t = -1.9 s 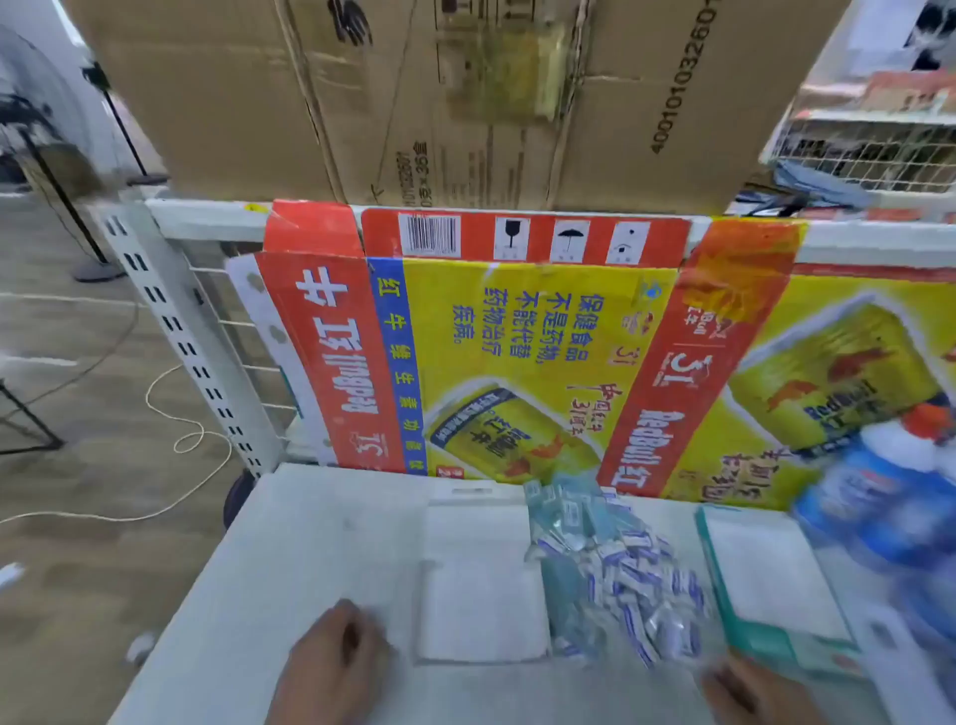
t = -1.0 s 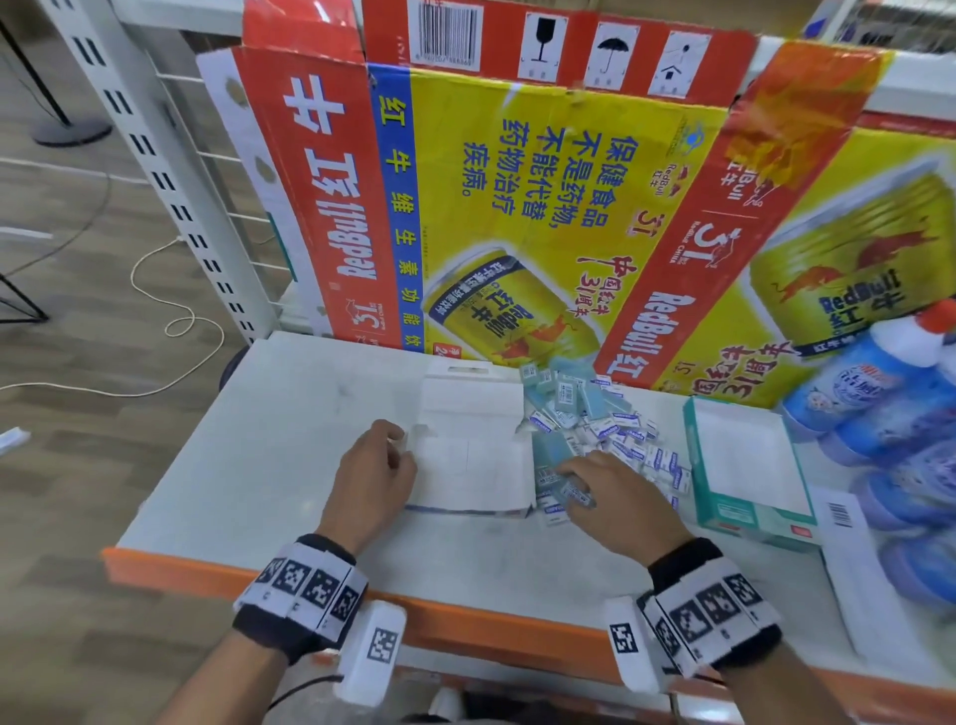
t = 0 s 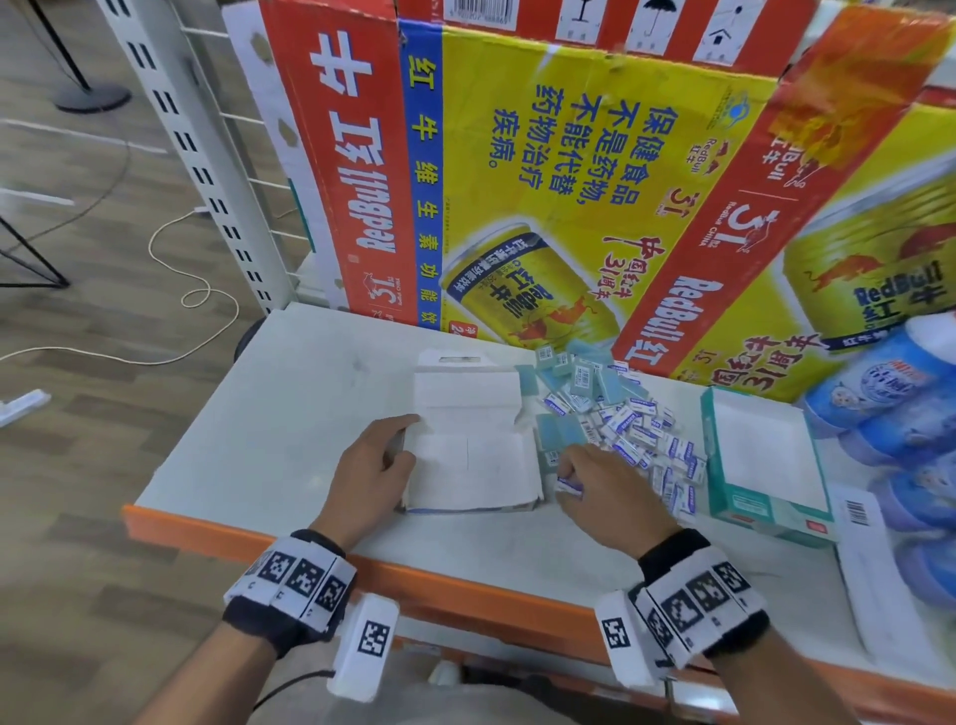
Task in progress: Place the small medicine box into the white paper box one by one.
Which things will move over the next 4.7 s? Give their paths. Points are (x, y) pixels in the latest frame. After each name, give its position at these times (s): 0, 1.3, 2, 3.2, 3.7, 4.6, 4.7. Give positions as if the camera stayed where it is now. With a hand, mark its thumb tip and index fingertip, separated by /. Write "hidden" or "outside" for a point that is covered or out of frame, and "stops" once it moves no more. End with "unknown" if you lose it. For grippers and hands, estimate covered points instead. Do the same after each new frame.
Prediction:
small white and blue medicine box: (569, 486) (436, 452) stops
left hand: (402, 453)/(419, 418) (412, 462)/(432, 434) stops
right hand: (558, 487)/(562, 477) (471, 452)/(456, 457) (475, 466)/(455, 460) (553, 415)/(546, 414) (561, 415)/(536, 408) (587, 416)/(578, 413) (583, 420)/(577, 417)

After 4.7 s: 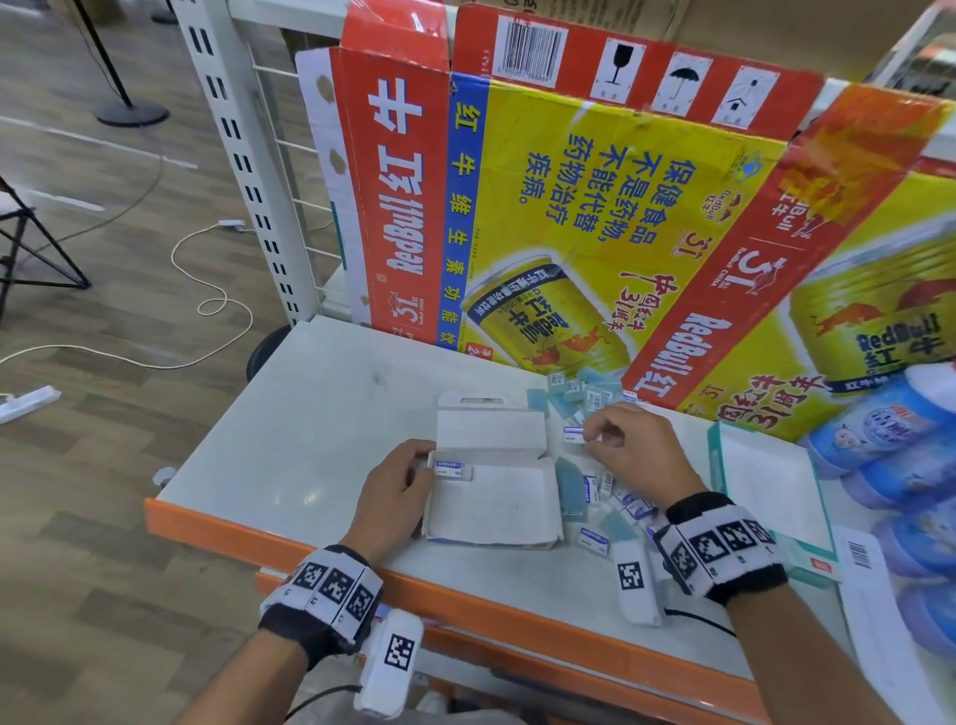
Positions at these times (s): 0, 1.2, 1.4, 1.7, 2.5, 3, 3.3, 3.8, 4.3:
small white and blue medicine box: (575, 435) (484, 471) (481, 468) (480, 466) (487, 470) stops
small white and blue medicine box: hidden hidden hidden hidden hidden (618, 437) (624, 437) (592, 430) (527, 467)
right hand: (593, 445)/(588, 442) (513, 467)/(504, 475) (496, 481)/(472, 481) (497, 484)/(470, 478) (522, 466)/(506, 467) (625, 447)/(611, 428) (622, 442)/(617, 432) (586, 439)/(586, 415) (540, 461)/(522, 452)

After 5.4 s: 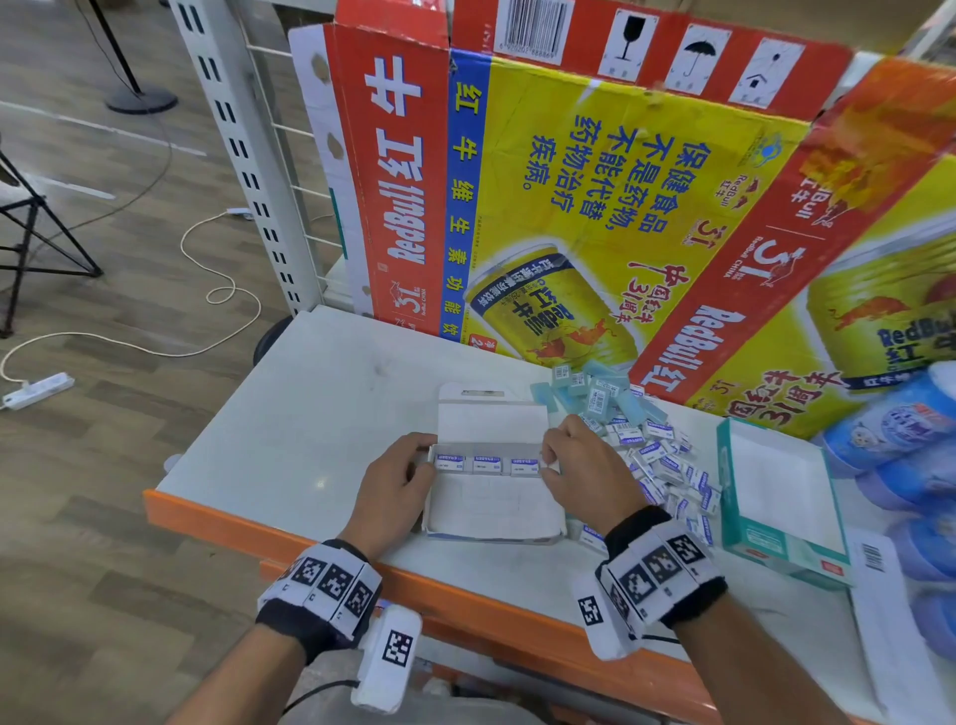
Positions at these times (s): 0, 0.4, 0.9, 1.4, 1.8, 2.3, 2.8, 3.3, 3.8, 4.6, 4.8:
small white and blue medicine box: hidden hidden (621, 443) (608, 428) (542, 442) (460, 480) (448, 478) (456, 480) stops
small white and blue medicine box: hidden hidden hidden hidden hidden hidden hidden hidden (600, 480) (530, 468) (521, 481)
right hand: (547, 459)/(550, 459) (543, 456)/(554, 465) (637, 451)/(613, 429) (612, 432)/(605, 422) (556, 456)/(555, 449) (484, 477)/(472, 476) (469, 477)/(464, 475) (586, 444)/(570, 441) (595, 490)/(581, 450) (520, 475)/(520, 460) (520, 488)/(513, 468)

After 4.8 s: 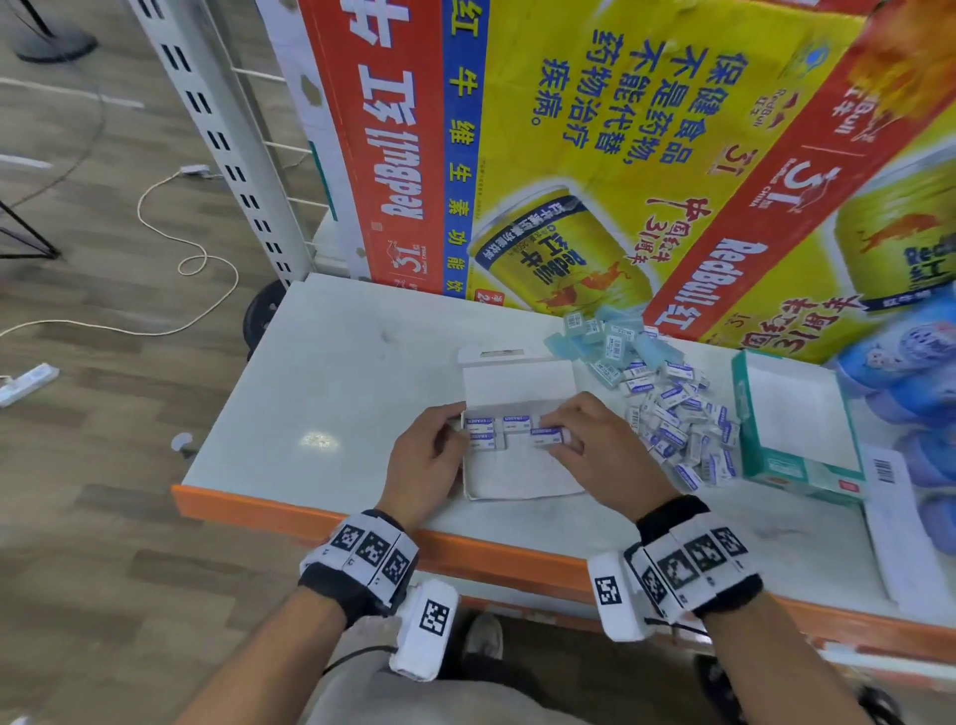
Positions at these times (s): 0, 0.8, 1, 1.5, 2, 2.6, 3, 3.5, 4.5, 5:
small white and blue medicine box: (548, 437) (561, 463) (564, 465) (583, 471) stops
small white and blue medicine box: hidden hidden hidden hidden (682, 438) (686, 436) (622, 453) (599, 462) (619, 467) (619, 467)
right hand: (548, 444)/(539, 425) (539, 435)/(524, 435) (538, 433)/(524, 435) (611, 397)/(596, 393) (633, 428)/(624, 404) (611, 422)/(630, 407) (573, 436)/(590, 427) (573, 435)/(571, 434) (642, 447)/(620, 458) (633, 482)/(618, 465)

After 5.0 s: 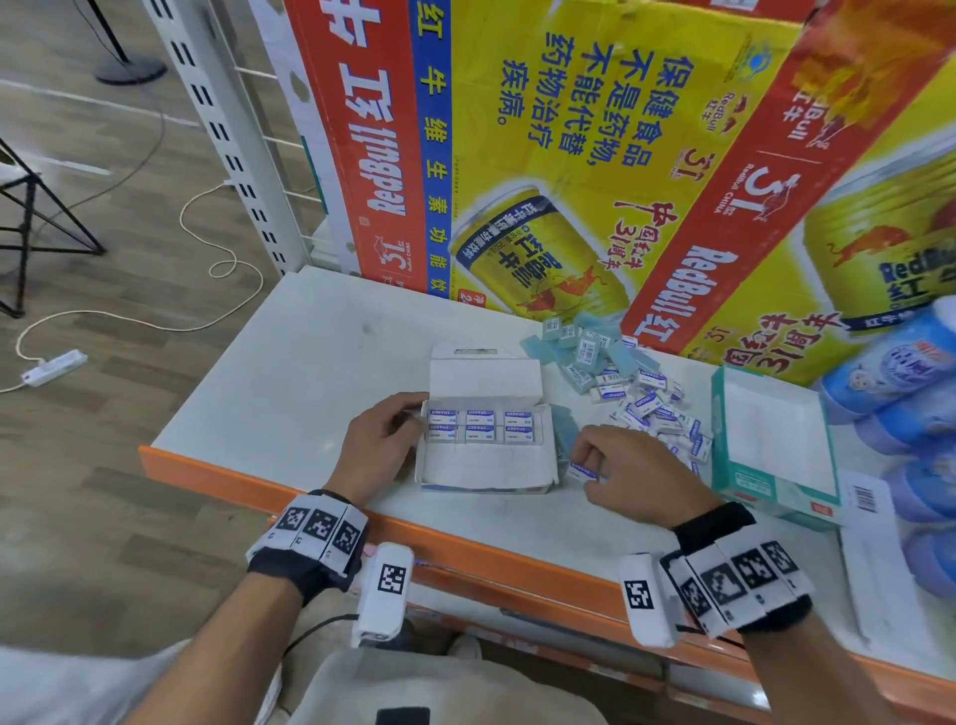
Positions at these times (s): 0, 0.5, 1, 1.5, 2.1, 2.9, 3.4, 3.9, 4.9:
small white and blue medicine box: (584, 472) (538, 430) (453, 444) (428, 446) (438, 441) (482, 444) stops
small white and blue medicine box: hidden hidden hidden hidden hidden (644, 403) (566, 419) (560, 447) (522, 452)
left hand: (416, 421)/(436, 402) (416, 420)/(434, 401) (416, 418)/(435, 399) (415, 419)/(432, 401) (418, 419)/(437, 402) (424, 417)/(444, 403) (439, 419)/(458, 406) (446, 413)/(468, 394) (467, 422)/(480, 403)
right hand: (590, 483)/(576, 464) (544, 434)/(531, 418) (466, 447)/(457, 436) (458, 450)/(450, 450) (470, 432)/(456, 430) (648, 414)/(640, 394) (560, 425)/(555, 410) (553, 455)/(550, 443) (540, 451)/(530, 448)

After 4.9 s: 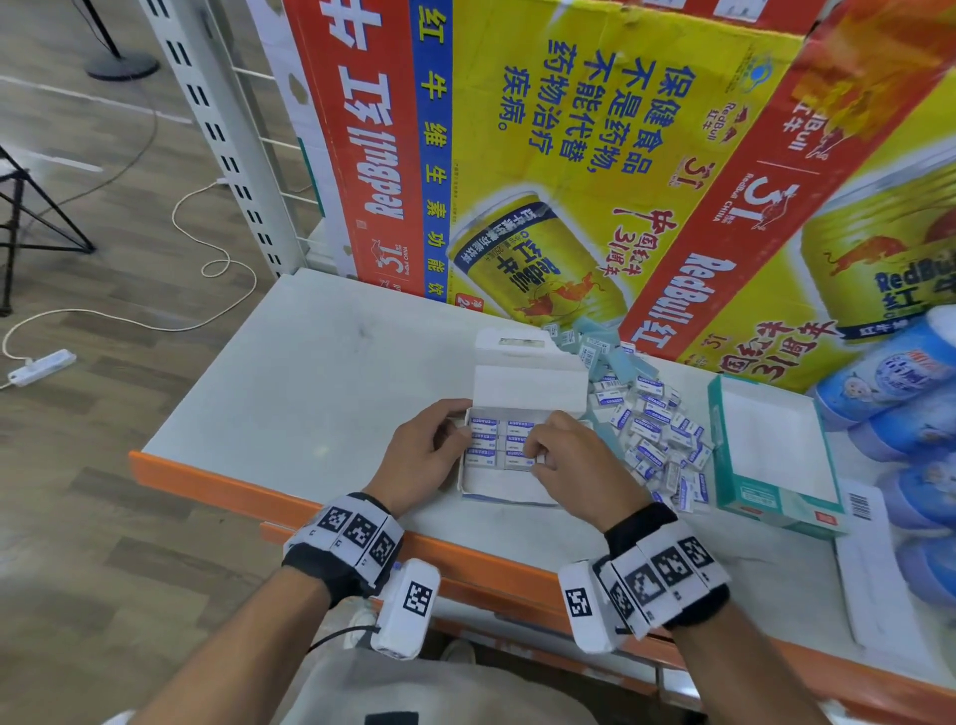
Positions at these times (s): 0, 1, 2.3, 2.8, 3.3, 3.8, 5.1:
small white and blue medicine box: hidden (648, 448) (558, 465) (556, 465) (560, 465) (560, 465) hidden
small white and blue medicine box: hidden hidden hidden hidden (648, 423) (638, 424) (479, 477)
right hand: (538, 457)/(528, 454) (655, 463)/(641, 431) (569, 467)/(566, 462) (565, 467)/(560, 463) (652, 434)/(639, 416) (644, 434)/(634, 416) (504, 475)/(495, 478)

